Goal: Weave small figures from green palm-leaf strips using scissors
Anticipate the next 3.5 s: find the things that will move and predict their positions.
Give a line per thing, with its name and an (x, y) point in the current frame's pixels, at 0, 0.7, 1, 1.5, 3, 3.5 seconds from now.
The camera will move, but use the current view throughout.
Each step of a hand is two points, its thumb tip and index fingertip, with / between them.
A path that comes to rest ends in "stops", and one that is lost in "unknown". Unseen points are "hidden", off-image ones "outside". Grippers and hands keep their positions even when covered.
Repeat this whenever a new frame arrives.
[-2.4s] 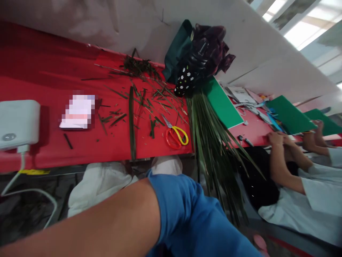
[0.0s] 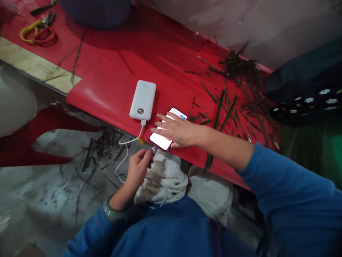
white charging cable: (123, 160) (120, 163) (123, 162) (125, 159) (133, 158) (134, 148)
left hand: (152, 151)/(153, 158) (152, 150)/(153, 157) (154, 150)/(155, 157) (156, 149)/(156, 156) (150, 164)/(152, 163) (165, 154)/(160, 134)
right hand: (169, 147)/(151, 131) (170, 146)/(153, 131) (169, 146)/(153, 131) (169, 145)/(155, 131) (192, 190)/(183, 167) (181, 212)/(174, 193)

